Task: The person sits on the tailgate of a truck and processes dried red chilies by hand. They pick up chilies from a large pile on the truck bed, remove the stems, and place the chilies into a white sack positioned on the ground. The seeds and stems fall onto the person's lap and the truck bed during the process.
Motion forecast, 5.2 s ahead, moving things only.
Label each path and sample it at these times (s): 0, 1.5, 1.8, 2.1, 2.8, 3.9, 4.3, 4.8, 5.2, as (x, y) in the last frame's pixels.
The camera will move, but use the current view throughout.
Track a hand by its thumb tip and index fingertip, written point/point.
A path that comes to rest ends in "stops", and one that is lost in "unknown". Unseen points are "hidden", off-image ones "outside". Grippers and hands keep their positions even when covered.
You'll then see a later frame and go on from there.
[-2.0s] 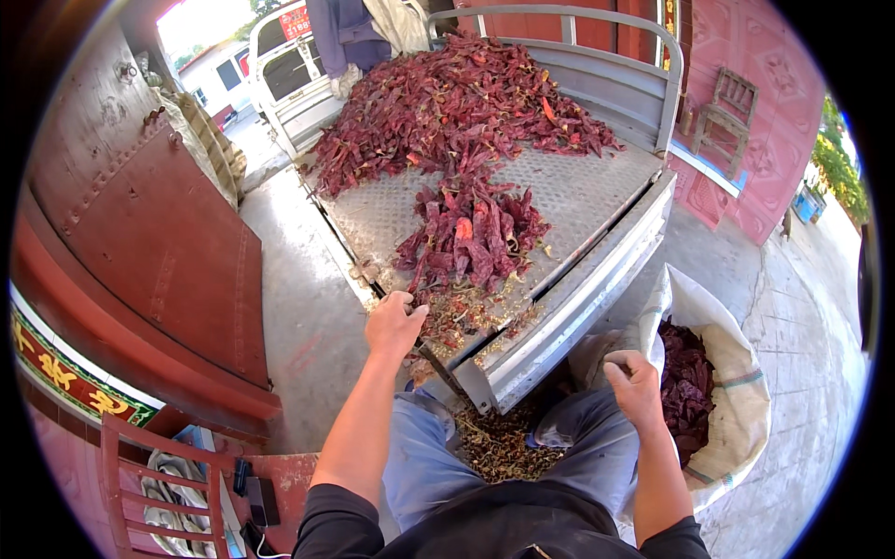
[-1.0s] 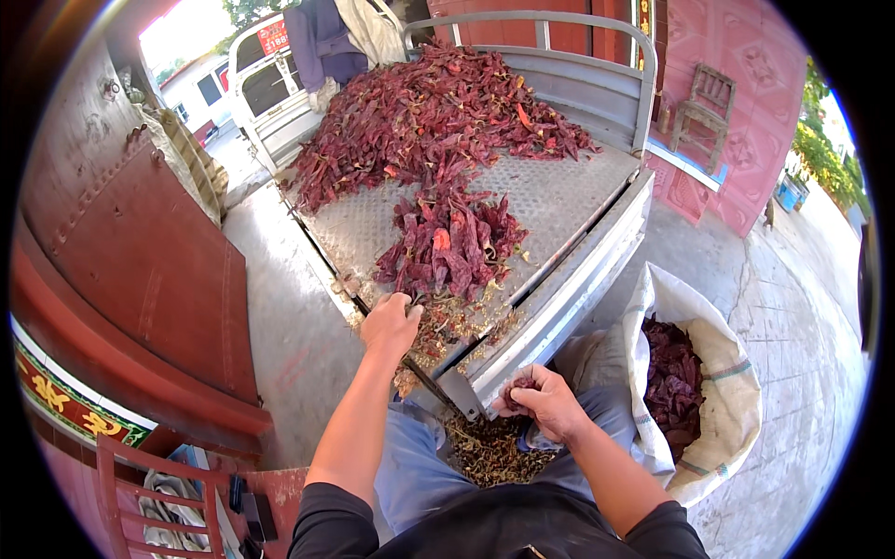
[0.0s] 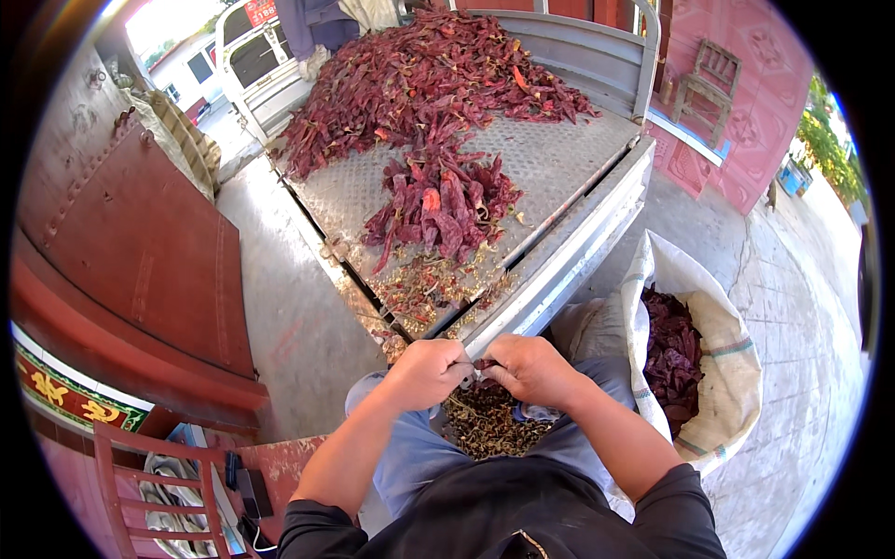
wide dark red dried chili: (449, 233) (443, 233) (439, 243) (520, 347) hidden (563, 378) (559, 405) (513, 328) hidden
orange-red dried chili: (431, 204) (431, 204) (431, 204) (431, 204) (431, 204) (431, 204) (427, 210) (498, 293) (482, 311)
left hand: (464, 371)/(457, 366) (443, 265)/(428, 252) (441, 281)/(426, 266) (488, 379)/(487, 363) (468, 392)/(462, 391) (477, 391)/(471, 385) (421, 252)/(405, 252) (474, 338)/(465, 336) (473, 335)/(468, 313)
right hand: (488, 374)/(493, 365) (685, 343)/(686, 335) (619, 352)/(618, 340) (496, 360)/(487, 340) (507, 408)/(509, 389) (562, 354)/(552, 368) (560, 383)/(558, 387) (507, 311)/(503, 308) (487, 336)/(485, 321)

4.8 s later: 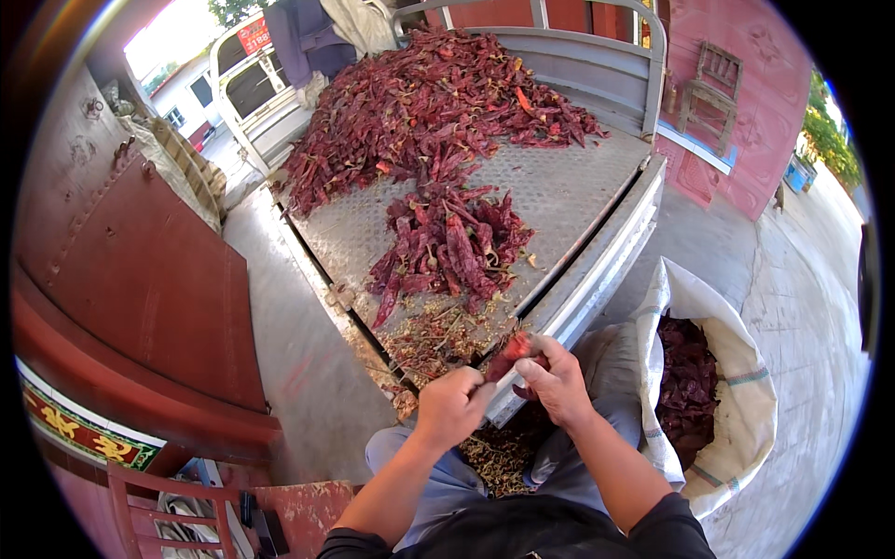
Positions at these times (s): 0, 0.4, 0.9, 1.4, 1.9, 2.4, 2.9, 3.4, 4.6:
orange-red dried chili: (512, 351) (497, 377) (644, 369) (505, 380) (511, 428) (516, 421) (684, 373) hidden hidden
long dark red dried chili: (387, 302) (387, 302) (389, 294) (496, 421) (495, 428) (512, 463) (664, 407) hidden hidden
long dark red dried chili: (471, 273) (471, 273) (471, 273) (471, 273) (471, 273) (471, 273) (471, 273) (463, 267) (533, 442)
left hand: (488, 388)/(479, 386) (487, 391)/(482, 368) (384, 308)/(375, 306) (489, 424)/(483, 418) (492, 428)/(494, 416) (494, 416)/(489, 416) (471, 397)/(471, 388) (469, 297)/(480, 287) (487, 399)/(485, 394)
right hand: (521, 361)/(517, 358) (501, 390)/(499, 376) (637, 372)/(638, 370) (492, 389)/(490, 384) (517, 433)/(524, 422) (498, 427)/(502, 437) (665, 373)/(663, 372) (664, 398)/(666, 390) (546, 390)/(533, 405)

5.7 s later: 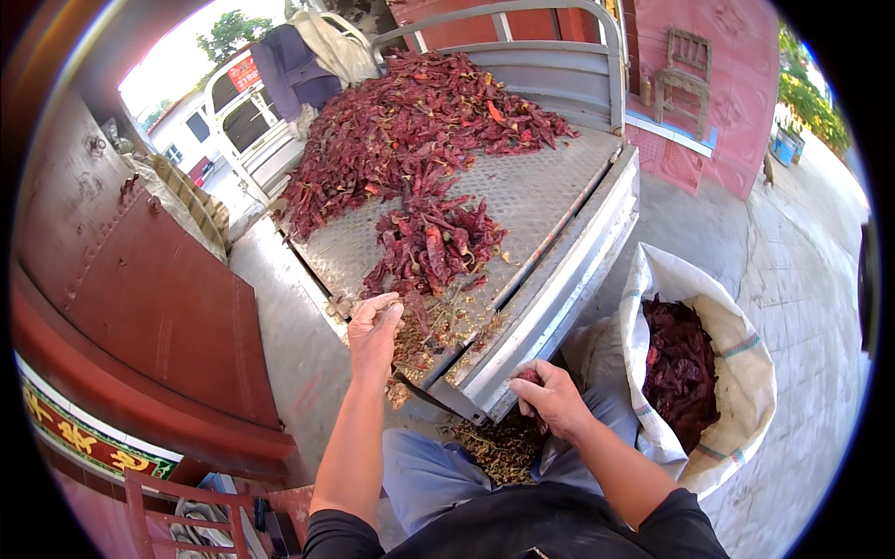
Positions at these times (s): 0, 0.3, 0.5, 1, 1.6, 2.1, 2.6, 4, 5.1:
dark red dried chili: (415, 309) (475, 365) (477, 388) (488, 431) hidden hidden hidden hidden hidden
small dark red dried chili: hidden hidden hidden (468, 285) (472, 283) (475, 297) (515, 419) hidden hidden
red dried chili: (435, 252) (435, 252) (435, 252) (435, 252) (435, 252) (435, 252) (435, 252) (433, 244) (476, 400)
left hand: (394, 309)/(392, 297) (437, 360)/(437, 352) (461, 393)/(460, 386) (452, 388)/(449, 388) (463, 296)/(453, 288) (449, 310)/(444, 304) (490, 416)/(490, 409) (432, 261)/(418, 258) (470, 400)/(470, 390)
right hand: (513, 385)/(513, 384) (462, 382)/(466, 354) (474, 403)/(472, 386) (466, 407)/(477, 414) (690, 358)/(698, 345) (589, 379)/(595, 357) (509, 420)/(516, 413) (678, 378)/(674, 373) (481, 405)/(479, 403)

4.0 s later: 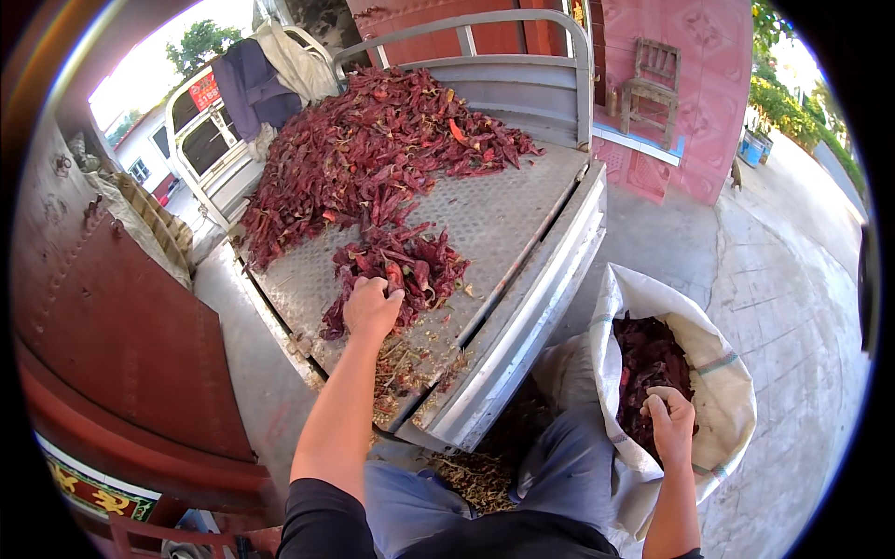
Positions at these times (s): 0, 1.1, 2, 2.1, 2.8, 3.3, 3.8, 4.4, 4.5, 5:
red dried chili: (393, 277) (445, 444) (494, 464) (493, 462) (543, 453) (496, 418) (525, 413) (502, 426) (499, 433) (506, 424)
short red dried chili: hidden (384, 345) (384, 345) (384, 345) (386, 338) (402, 380) (505, 427) (482, 429) (479, 437) (487, 422)
dark red dried chili: hidden hidden hidden hidden hidden hidden (396, 341) (467, 438) (466, 444) hidden
left hand: (394, 292)/(380, 289) (440, 439)/(439, 429) (451, 458)/(440, 451) (467, 460)/(461, 448) (385, 343)/(372, 334) (398, 396)/(385, 388) (394, 352)/(382, 350) (459, 432)/(453, 412) (457, 437)/(453, 423) (474, 425)/(462, 430)
right hand: (654, 401)/(649, 395) (452, 445)/(450, 442) (490, 473)/(504, 472) (490, 473)/(503, 467) (534, 435)/(529, 446) (475, 421)/(476, 420) (500, 418)/(496, 407) (474, 434)/(468, 426) (473, 440)/(468, 433) (486, 416)/(497, 414)

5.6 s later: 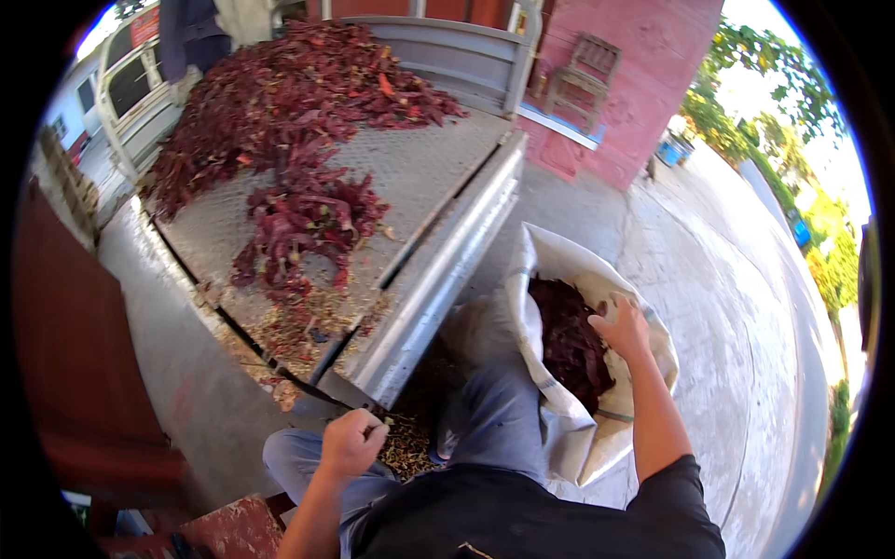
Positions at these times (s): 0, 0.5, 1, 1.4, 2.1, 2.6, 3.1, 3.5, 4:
small red dried chili: hidden (351, 279) (378, 268) (361, 318) (379, 361) (394, 393) hidden hidden hidden
dark red dried chili: hidden hidden (275, 279) (305, 317) (375, 412) (418, 418) (429, 407) (423, 390) hidden
thin dark red dried chili: hidden hidden hidden hidden hidden hidden (299, 254) (303, 283) (324, 337)
left hand: (381, 430)/(374, 432) (370, 429)/(366, 419) (276, 304)/(282, 291) (309, 349)/(312, 340) (360, 390)/(357, 383) (380, 414)/(377, 407) (301, 262)/(290, 251) (273, 285)/(274, 280) (303, 347)/(300, 344)
right hand: (601, 315)/(611, 304) (361, 284)/(352, 277) (377, 273)/(371, 271) (364, 321)/(347, 318) (361, 403)/(363, 409) (384, 404)/(392, 417) (419, 403)/(417, 406) (408, 386)/(407, 386) (352, 362)/(344, 340)

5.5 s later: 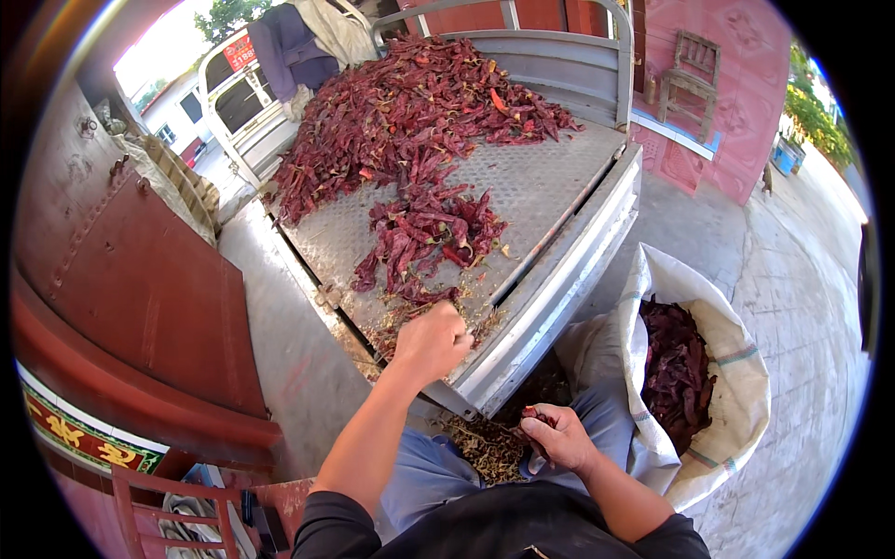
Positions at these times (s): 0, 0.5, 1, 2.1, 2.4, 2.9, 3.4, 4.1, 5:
thin dark red dried chili: (538, 418) (548, 387) hidden hidden hidden hidden hidden hidden hidden
dark red dried chili: (434, 295) (434, 276) (513, 405) (665, 376) hidden hidden hidden hidden hidden
dark red dried chili: hidden hidden (412, 293) (412, 293) (414, 293) (498, 391) (498, 408) (492, 434) (555, 436)
left hand: (463, 341)/(453, 337) (435, 290)/(426, 291) (487, 407)/(481, 397) (479, 394)/(470, 369) (404, 302)/(402, 282) (476, 395)/(482, 384) (485, 419)/(480, 411) (481, 435)/(485, 429) (404, 298)/(400, 281)
right hand: (524, 423)/(528, 437) (524, 402)/(533, 399) (499, 405)/(500, 401) (668, 362)/(668, 360) (694, 375)/(704, 358) (513, 406)/(515, 383) (510, 401)/(504, 403) (493, 444)/(496, 433) (550, 426)/(546, 423)

